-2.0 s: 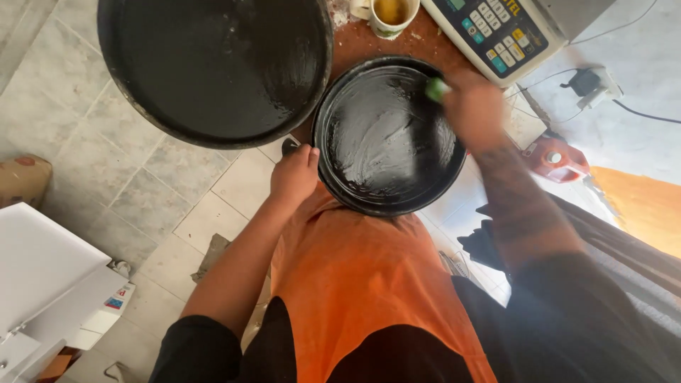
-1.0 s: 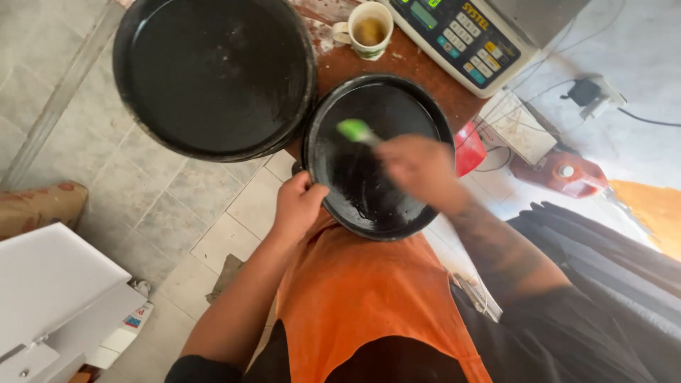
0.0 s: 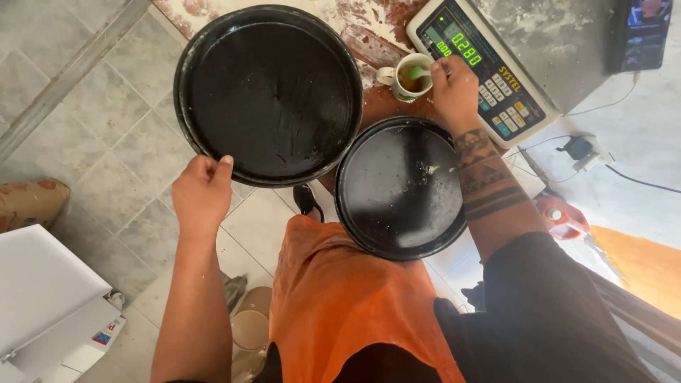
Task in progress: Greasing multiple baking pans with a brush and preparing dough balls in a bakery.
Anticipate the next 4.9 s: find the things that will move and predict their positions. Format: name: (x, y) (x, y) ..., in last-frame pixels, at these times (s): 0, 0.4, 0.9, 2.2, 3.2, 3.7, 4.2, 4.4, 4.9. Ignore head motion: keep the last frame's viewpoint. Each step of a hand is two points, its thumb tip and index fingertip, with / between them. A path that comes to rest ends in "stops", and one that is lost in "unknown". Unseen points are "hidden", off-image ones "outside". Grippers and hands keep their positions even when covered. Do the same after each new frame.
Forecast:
green silicone basting brush: (424, 73) (420, 74) (440, 80) (368, 165) (363, 225) (439, 174) (466, 182) (403, 133) (405, 237)
left hand: (225, 160)/(216, 184) (217, 226)/(223, 242) (253, 278)/(257, 284) (253, 265)/(252, 268) (240, 233)/(240, 235) (250, 234)/(249, 237) (260, 240)/(260, 243) (263, 248)/(262, 250) (266, 250)/(265, 252)
right hand: (438, 65)/(436, 67) (422, 69)/(424, 67) (470, 83)/(460, 83) (380, 169)/(385, 169) (371, 224)/(372, 224) (448, 178)/(460, 176) (476, 192)/(478, 188) (398, 149)/(404, 147) (406, 243)/(407, 243)

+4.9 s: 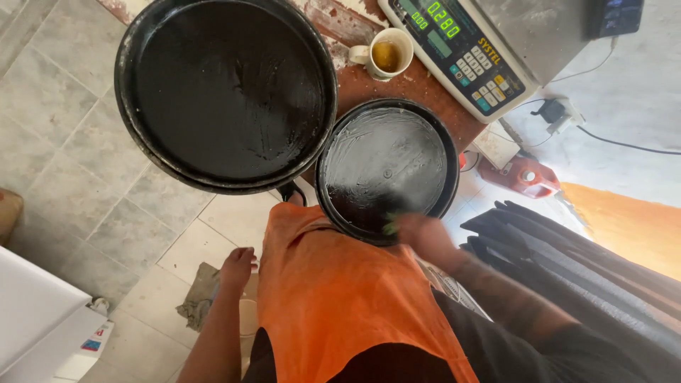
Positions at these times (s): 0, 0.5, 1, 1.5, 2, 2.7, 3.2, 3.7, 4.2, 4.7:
green silicone basting brush: (395, 227) (410, 52) (412, 56) (398, 196) (386, 228) (365, 169) (412, 229) (417, 218) (364, 233) (508, 184)
left hand: (252, 249)/(251, 251) (239, 254)/(245, 255) (233, 271)/(238, 272) (238, 248)/(238, 248) (247, 240)/(246, 240) (254, 254)/(252, 254) (248, 255)/(247, 255) (306, 218)/(304, 213) (335, 196)/(317, 198) (343, 204)/(331, 213)
right hand: (396, 233)/(397, 233) (427, 43)/(418, 46) (433, 53)/(423, 55) (427, 186)/(414, 199) (400, 236)/(395, 233) (369, 185)/(372, 178) (412, 236)/(412, 229) (425, 218)/(424, 215) (369, 237)/(376, 235) (537, 189)/(520, 189)

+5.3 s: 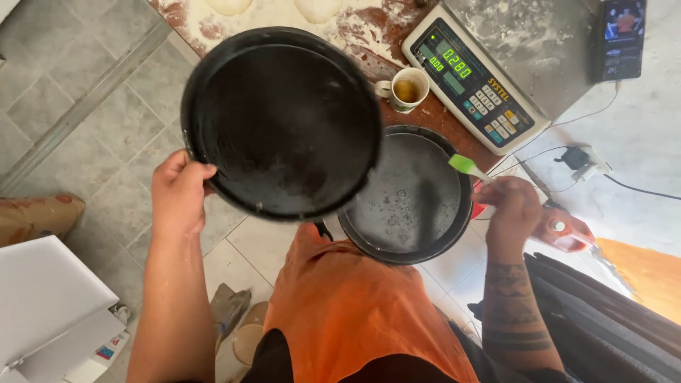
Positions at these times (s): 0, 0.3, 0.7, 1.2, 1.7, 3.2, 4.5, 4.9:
green silicone basting brush: (477, 173) (440, 144) (417, 81) (430, 83) (396, 151) (360, 194) (424, 85) (420, 140)
round black baking pan: (281, 124) (271, 104) stops
left hand: (208, 170)/(202, 173) (223, 151)/(218, 163) (210, 197)/(206, 213) (241, 328)/(243, 311) (245, 267)/(246, 268) (253, 281)/(253, 282) (253, 293)/(260, 296) (245, 266)/(249, 270)
right hand: (511, 184)/(499, 183) (470, 149)/(458, 147) (422, 78)/(423, 76) (452, 77)/(441, 79) (416, 148)/(414, 149) (372, 191)/(360, 191) (444, 80)/(434, 80) (433, 151)/(433, 144)

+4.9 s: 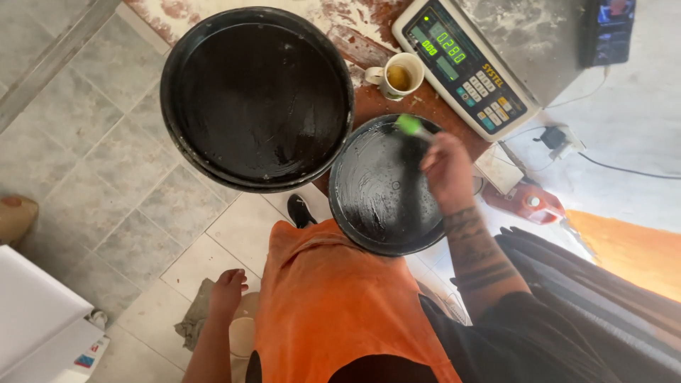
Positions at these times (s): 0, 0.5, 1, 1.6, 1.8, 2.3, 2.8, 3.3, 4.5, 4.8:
green silicone basting brush: (422, 133) (447, 206) (409, 186) (372, 164) (396, 181) (449, 198) (448, 193) (345, 195) (547, 166) (520, 157)
round dark grey baking pan: (398, 184) (398, 184) (398, 184) (398, 184) (398, 184) (398, 184) (398, 184) (398, 184) (408, 183) (295, 152)
left hand: (239, 271)/(243, 274) (227, 258)/(232, 260) (220, 257)/(220, 257) (231, 254)/(231, 255) (233, 255)/(233, 256) (236, 255)/(234, 257) (252, 242)/(249, 243) (312, 209)/(311, 212) (372, 192)/(356, 209) (219, 201)/(199, 231)
right hand: (435, 144)/(436, 137) (452, 215)/(450, 215) (424, 177)/(418, 184) (380, 167)/(373, 171) (410, 179)/(402, 179) (455, 202)/(453, 199) (446, 207)/(450, 199) (362, 202)/(354, 210) (558, 187)/(549, 179) (537, 173)/(527, 168)

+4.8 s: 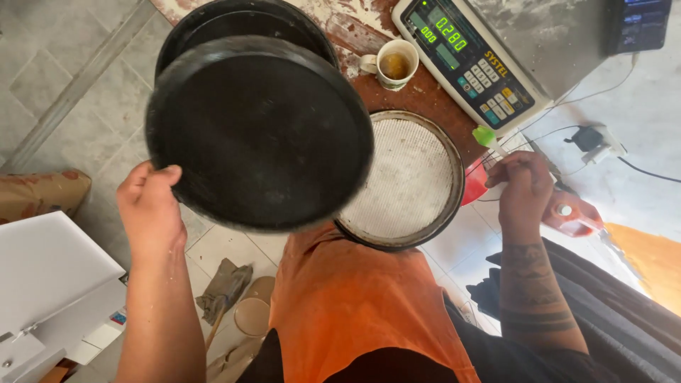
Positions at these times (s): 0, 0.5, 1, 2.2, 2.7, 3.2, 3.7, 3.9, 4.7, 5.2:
green silicone basting brush: (498, 151) (412, 76) (389, 62) (345, 179) (335, 217) (355, 135) (402, 56) (384, 65) (421, 72) (380, 163)
round dark grey baking pan: (260, 134) (237, 86) stops
left hand: (173, 173)/(148, 197) (193, 153)/(197, 184) (186, 206)/(204, 223) (216, 251)/(217, 256) (209, 243)/(214, 246) (217, 250)/(220, 254) (227, 266)/(233, 271) (225, 273)/(234, 278) (227, 258)/(233, 263) (231, 246)/(236, 252)
right hand: (515, 169)/(505, 163) (428, 79)/(427, 84) (392, 52)/(400, 58) (372, 161)/(356, 169) (343, 210)/(339, 214) (370, 138)/(364, 146) (423, 50)/(414, 50) (386, 64)/(394, 63) (441, 79)/(442, 79) (400, 168)/(393, 167)

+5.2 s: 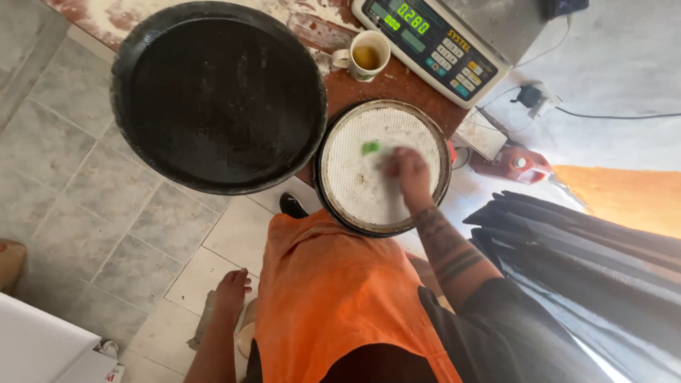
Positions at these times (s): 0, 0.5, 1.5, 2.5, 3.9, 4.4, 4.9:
green silicone basting brush: (382, 150) (385, 124) (346, 205) (367, 58) (443, 186) (351, 180) (353, 206)
left hand: (243, 271)/(248, 276) (242, 268)/(241, 272) (243, 261)/(242, 265) (264, 294)/(272, 297) (243, 265)/(242, 269) (250, 253)/(249, 256) (286, 229)/(284, 231)
right hand: (404, 151)/(395, 152) (398, 130)/(390, 127) (346, 219)/(348, 218) (369, 57)/(375, 61) (457, 192)/(453, 188) (357, 176)/(357, 180) (356, 220)/(358, 216)

